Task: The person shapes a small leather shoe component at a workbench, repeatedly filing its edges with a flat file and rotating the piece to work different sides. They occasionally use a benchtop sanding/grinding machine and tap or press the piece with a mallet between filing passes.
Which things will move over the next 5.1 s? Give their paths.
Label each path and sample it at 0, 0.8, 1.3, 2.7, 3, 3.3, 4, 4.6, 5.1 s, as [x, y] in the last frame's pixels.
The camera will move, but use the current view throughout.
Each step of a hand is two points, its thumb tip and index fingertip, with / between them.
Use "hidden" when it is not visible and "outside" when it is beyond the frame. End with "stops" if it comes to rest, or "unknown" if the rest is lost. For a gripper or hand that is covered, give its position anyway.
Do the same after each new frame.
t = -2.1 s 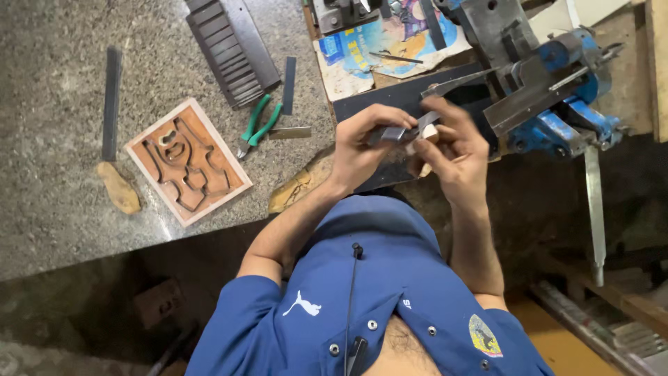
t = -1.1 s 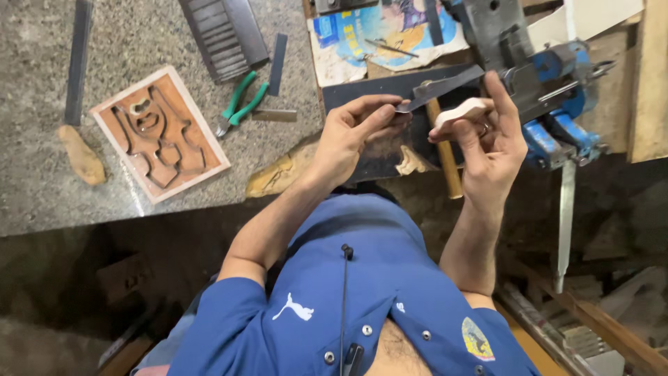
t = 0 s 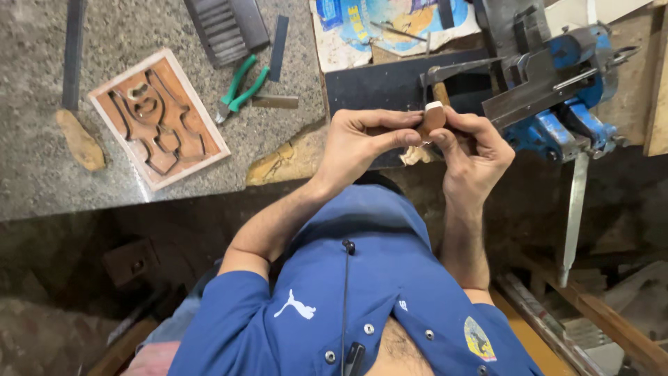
thin dark steel strip with bent end: [427, 84] [291, 57] [248, 47] [283, 52] [283, 52] [282, 51] [286, 57] [351, 72] [389, 68]
small brown curved piece with white edges: [432, 119] [382, 105] [379, 104] [379, 104] [379, 104] [379, 104] [379, 104] [386, 108] [377, 111]
hammer with wooden handle: [443, 96] [443, 96] [440, 103] [243, 94] [254, 98] [239, 100] [421, 105] stops
left hand: [412, 136]/[415, 116] [301, 92]/[306, 83] [259, 65]/[266, 59] [284, 80]/[291, 83] [281, 79]/[287, 85] [281, 75]/[288, 77] [288, 94]/[294, 87] [351, 114]/[359, 95] [374, 129]/[373, 106]
right hand: [434, 129]/[449, 114] [399, 98]/[409, 94] [452, 129]/[466, 125] [311, 153]/[309, 125] [319, 155]/[323, 125] [311, 152]/[315, 121] [450, 121]/[464, 100] [388, 106]/[396, 96] [393, 108]/[404, 88]

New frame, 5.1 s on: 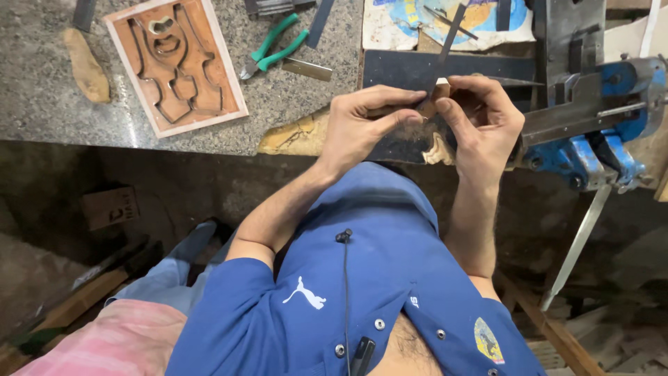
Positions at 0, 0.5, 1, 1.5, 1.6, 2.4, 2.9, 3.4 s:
thin dark steel strip with bent end: [446, 56] [456, 73] [440, 85] [425, 88] [425, 90] [434, 100] [438, 87] [414, 69]
small brown curved piece with white edges: [436, 97] [447, 117] [448, 114] [450, 121] [449, 122] [452, 127] [451, 129] [447, 104]
left hand: [413, 118]/[417, 94] [424, 139]/[428, 116] [426, 134]/[430, 116] [428, 133]/[433, 121] [428, 133]/[430, 122] [424, 138]/[429, 125] [421, 139]/[427, 123] [406, 112]/[408, 101]
right hand: [438, 100]/[454, 81] [452, 122]/[465, 110] [440, 134]/[465, 104] [438, 139]/[464, 103] [436, 141]/[463, 101] [431, 137]/[466, 111] [423, 142]/[466, 112] [447, 109]/[456, 96]

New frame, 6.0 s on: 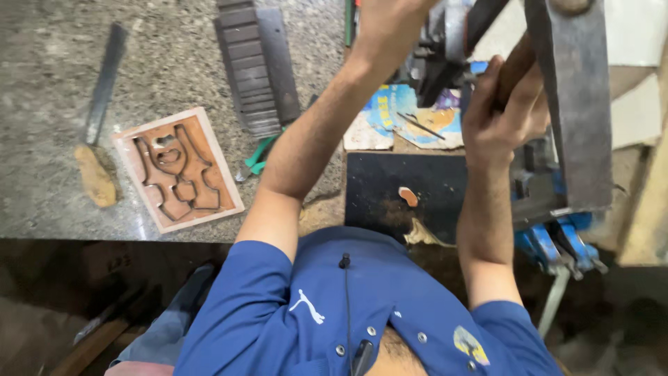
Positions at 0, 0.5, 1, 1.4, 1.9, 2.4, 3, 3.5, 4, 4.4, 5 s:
thin dark steel strip with bent end: hidden hidden [468, 84] [472, 135] [388, 174] [345, 194] [366, 206] [373, 214] [373, 219] [372, 220] [371, 227]
small brown curved piece with white edges: [408, 196] [408, 196] [408, 196] [408, 196] [408, 196] [406, 188] [385, 230] [393, 239] [393, 244] [394, 244] [406, 248]
hammer with wooden handle: [543, 57] [528, 86] [467, 154] [448, 208] [446, 202] stops
right hand: [500, 73]/[555, 62] [480, 88]/[513, 75] [448, 170]/[478, 146] [447, 202]/[463, 185] [392, 230]/[400, 230] [402, 187]/[414, 181] [392, 230]/[397, 218] [400, 244]/[406, 233] [403, 247]/[404, 235] [386, 249]/[403, 237] [393, 255]/[418, 247]

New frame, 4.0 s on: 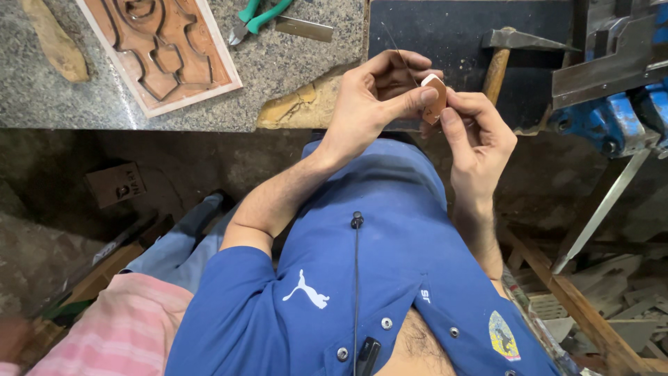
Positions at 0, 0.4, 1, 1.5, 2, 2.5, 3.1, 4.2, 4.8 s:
thin dark steel strip with bent end: [407, 69] [406, 68] [406, 71] [403, 60] [391, 71] [380, 70] outside [317, 0] outside
small brown curved piece with white edges: [433, 99] [434, 98] [448, 111] [443, 87] [444, 54] stops
hammer with wooden handle: [498, 67] [498, 67] [498, 67] [498, 67] [498, 67] [498, 67] [517, 77] [349, 28] [344, 31]
left hand: [427, 95]/[427, 65] [429, 93]/[428, 65] [426, 99]/[433, 84] [415, 79]/[422, 60] [394, 83]/[395, 65] [383, 80]/[380, 66] outside [314, 7]/[324, 2] [315, 9]/[325, 3]
right hand: [444, 109]/[446, 93] [420, 115]/[446, 94] [428, 127]/[463, 109] [447, 105]/[457, 87] [441, 74]/[435, 62] [400, 57]/[405, 26] [496, 109]/[520, 98] [336, 93]/[357, 53] [335, 94]/[355, 55]

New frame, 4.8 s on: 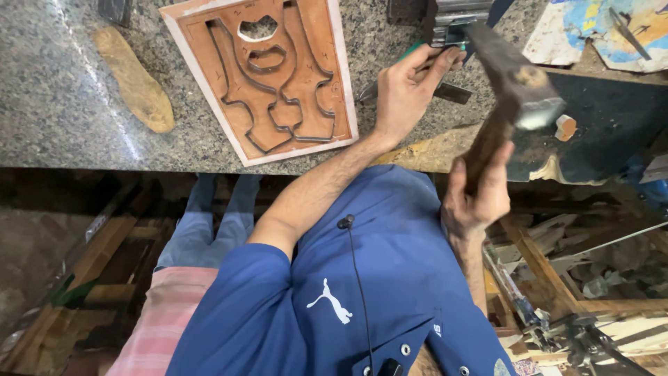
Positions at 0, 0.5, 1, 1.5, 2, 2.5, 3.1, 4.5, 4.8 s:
thin dark steel strip with bent end: [451, 44] [452, 43] [445, 44] [445, 56] [466, 148] [527, 158] [508, 151] [561, 184] [568, 190]
small brown curved piece with white edges: [565, 127] [565, 127] [565, 127] [565, 127] [565, 127] [565, 127] [545, 112] [574, 206] [584, 208]
hammer with wooden handle: [503, 117] [506, 129] [485, 113] [549, 104] [518, 125] stops
left hand: [449, 58]/[455, 47] [450, 57]/[457, 49] [451, 55]/[454, 52] [446, 53]/[457, 52] [477, 136]/[473, 144] [510, 156]/[517, 154] [518, 154]/[521, 134] [572, 202]/[579, 175] [575, 205]/[590, 182]
right hand: [463, 162]/[513, 147] [462, 164]/[512, 150] [455, 162]/[498, 147] [496, 150]/[541, 138] [504, 150]/[540, 135] [524, 185]/[545, 191] [536, 107]/[556, 100] [544, 215]/[582, 191] [553, 208]/[599, 194]

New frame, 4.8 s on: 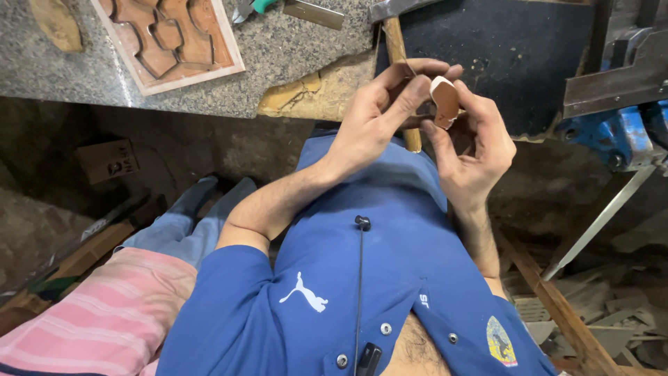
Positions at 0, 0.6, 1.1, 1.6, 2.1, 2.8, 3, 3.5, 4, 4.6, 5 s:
thin dark steel strip with bent end: [414, 75] [420, 95] [428, 106] [436, 116] [444, 126] [397, 75] [395, 31] outside outside outside outside
small brown curved piece with white edges: [445, 102] [467, 118] [475, 133] [469, 129] [463, 123] [478, 54] stops
hammer with wooden handle: [396, 43] [396, 43] [396, 43] [396, 43] [396, 43] [396, 43] [396, 43] [397, 43] [426, 62] [365, 50] [365, 47]
left hand: [419, 87]/[443, 69] [426, 130]/[427, 118] [420, 128]/[445, 112] [422, 135]/[446, 117] [405, 126]/[432, 107] [379, 68]/[413, 49] [363, 51]/[368, 17] [322, 16]/[328, 11] outside outside outside
right hand: [427, 118]/[459, 85] [451, 130]/[485, 99] [468, 142]/[492, 113] [462, 135]/[485, 109] [456, 130]/[477, 100] [426, 95]/[422, 77] [404, 74]/[398, 62] [386, 47]/[401, 29] [394, 101]/[424, 86] [350, 97]/[371, 64] [347, 96]/[368, 65]

